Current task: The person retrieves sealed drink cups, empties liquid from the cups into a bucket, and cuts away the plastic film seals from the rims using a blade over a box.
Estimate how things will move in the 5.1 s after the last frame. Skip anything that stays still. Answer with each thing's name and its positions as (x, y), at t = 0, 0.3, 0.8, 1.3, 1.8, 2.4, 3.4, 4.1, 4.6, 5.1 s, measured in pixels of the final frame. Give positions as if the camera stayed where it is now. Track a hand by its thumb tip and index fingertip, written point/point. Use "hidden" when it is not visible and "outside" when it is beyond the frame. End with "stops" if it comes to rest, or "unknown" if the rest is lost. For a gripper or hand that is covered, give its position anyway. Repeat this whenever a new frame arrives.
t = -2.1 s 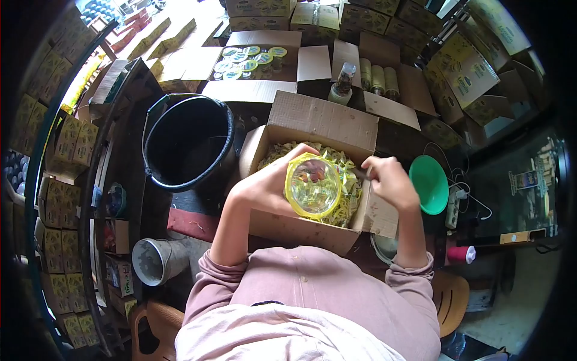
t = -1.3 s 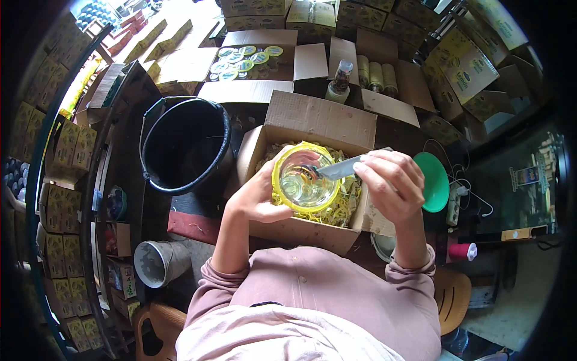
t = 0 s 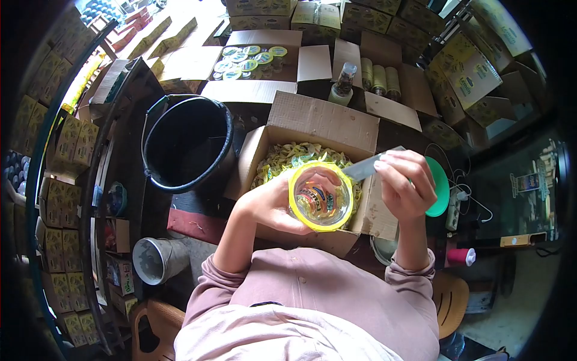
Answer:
clear plastic cup with yellow rim: (321, 196) (325, 199) (327, 200) (329, 202) (326, 199) (194, 153) (193, 145) (221, 163) (228, 160) (235, 162)
flat metal blade: (365, 167) (349, 181) (346, 180) (345, 182) (352, 178) (327, 185) (310, 202) (270, 175) (254, 160) (259, 152)
left hand: (312, 234)/(331, 188) (311, 244)/(337, 179) (314, 240)/(338, 179) (316, 241)/(344, 184) (311, 237)/(340, 201) (174, 150)/(192, 129) (181, 146)/(189, 137) (247, 176)/(216, 149) (252, 181)/(215, 139) (257, 185)/(221, 143)
right hand: (378, 165)/(377, 164) (362, 187)/(361, 180) (356, 185)/(356, 177) (357, 186)/(356, 180) (362, 173)/(363, 172) (334, 193)/(330, 177) (305, 213)/(311, 204) (268, 187)/(271, 178) (255, 173)/(253, 167) (259, 165)/(255, 155)

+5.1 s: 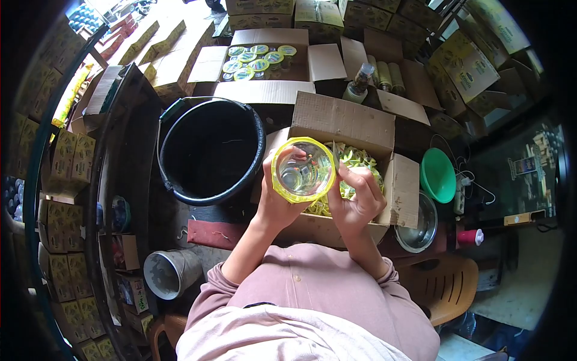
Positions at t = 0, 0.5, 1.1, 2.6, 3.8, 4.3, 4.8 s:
clear plastic cup with yellow rim: (303, 170) (304, 176) (307, 175) (316, 186) (319, 179) (326, 191) (323, 183)
flat metal blade: (336, 159) (346, 165) (345, 180) (348, 173) (353, 182) (356, 174) (361, 186)
left hand: (323, 190)/(291, 150) (324, 200)/(304, 153) (328, 200)/(305, 152) (330, 214)/(322, 168) (334, 205)/(317, 157) (333, 219)/(329, 171) (335, 210)/(328, 163)
right hand: (333, 172)/(338, 163) (342, 176)/(348, 171) (340, 188)/(346, 183) (345, 186)/(351, 179) (347, 193)/(354, 189) (351, 188)/(358, 181) (354, 197)/(362, 194)

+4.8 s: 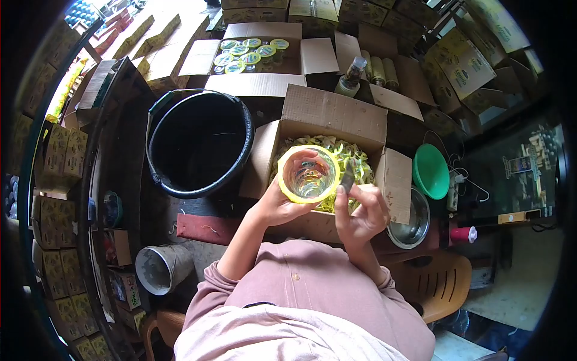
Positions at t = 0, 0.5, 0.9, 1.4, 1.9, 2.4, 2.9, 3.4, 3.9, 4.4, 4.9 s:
flat metal blade: (348, 177) (343, 170) (352, 171) (346, 178) (350, 165) (345, 174) (349, 170) (347, 173) (346, 163) stops
right hand: (341, 189)/(349, 186) (338, 184)/(344, 178) (343, 182)/(351, 180) (339, 189)/(346, 187) (343, 179)/(350, 175) (340, 187)/(347, 182) (343, 182)/(350, 180) (341, 185)/(347, 179) (342, 176)/(348, 171) stops

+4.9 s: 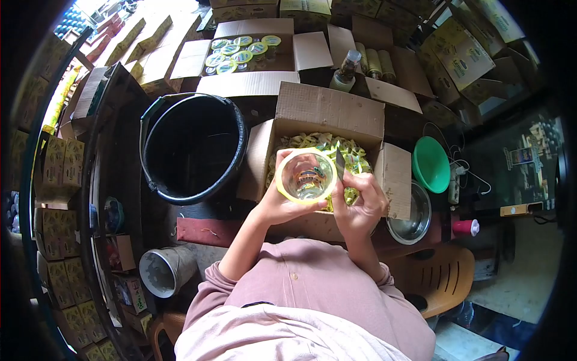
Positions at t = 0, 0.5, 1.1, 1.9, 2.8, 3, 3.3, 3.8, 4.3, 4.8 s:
clear plastic cup with yellow rim: (307, 176) (310, 172) (313, 171) (313, 177) (314, 176) (314, 179) (312, 179) (317, 185) (319, 171) (313, 168)
left hand: (325, 207)/(313, 157) (327, 200)/(310, 152) (324, 197)/(317, 152) (321, 202)/(316, 159) (329, 204)/(319, 157) (327, 207)/(321, 161) (321, 207)/(321, 161) (319, 215)/(324, 168) (324, 193)/(318, 149) (325, 194)/(316, 148)

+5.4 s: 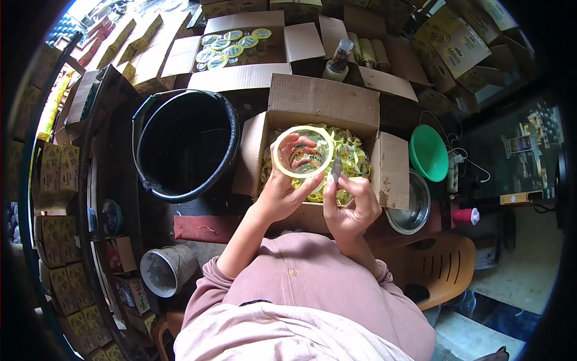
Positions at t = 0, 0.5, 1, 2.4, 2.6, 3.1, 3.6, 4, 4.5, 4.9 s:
clear plastic cup with yellow rim: (303, 153) (312, 159) (309, 157) (312, 159) (314, 160) (316, 164) (319, 168) (319, 172) (313, 165) (319, 176)
flat metal blade: (336, 168) (347, 156) (349, 154) (345, 163) (346, 161) (350, 154) (349, 158) (348, 158) (345, 164) (345, 157)
left hand: (320, 178)/(299, 135) (321, 185)/(300, 140) (322, 182)/(306, 142) (325, 185)/(310, 142) (325, 187)/(310, 144) (325, 192)/(313, 145) (321, 195)/(312, 148) (318, 198)/(314, 148) (327, 193)/(316, 148) (326, 202)/(322, 156)
right hand: (331, 180)/(338, 181) (338, 170)/(347, 167) (342, 168)/(350, 167) (340, 177)/(346, 176) (342, 175)/(348, 172) (345, 171)/(352, 168) (345, 172)/(351, 170) (347, 172)/(352, 169) (343, 177)/(347, 173) (344, 171)/(349, 167)

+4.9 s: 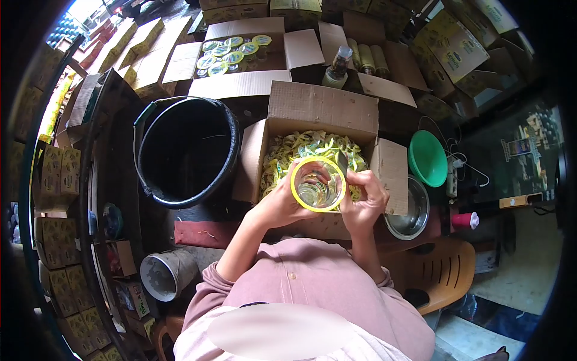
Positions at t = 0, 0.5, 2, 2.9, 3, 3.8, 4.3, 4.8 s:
clear plastic cup with yellow rim: (317, 184) (303, 156) (299, 169) (306, 166) (307, 166) (303, 155) (306, 165) (308, 169)
flat metal blade: (343, 165) (358, 163) (334, 173) (341, 162) (341, 159) (333, 164) (339, 161) (341, 169)
left hand: (324, 209)/(320, 164) (312, 183)/(300, 141) (320, 190)/(287, 148) (319, 192)/(296, 147) (320, 194)/(301, 148) (316, 182)/(303, 139) (315, 190)/(300, 148) (317, 194)/(303, 152)
right hand: (342, 179)/(346, 175) (352, 175)/(358, 175) (330, 187)/(338, 182) (334, 177)/(341, 174) (334, 175)/(341, 170) (330, 176)/(338, 171) (337, 175)/(343, 169) (337, 183)/(342, 179)

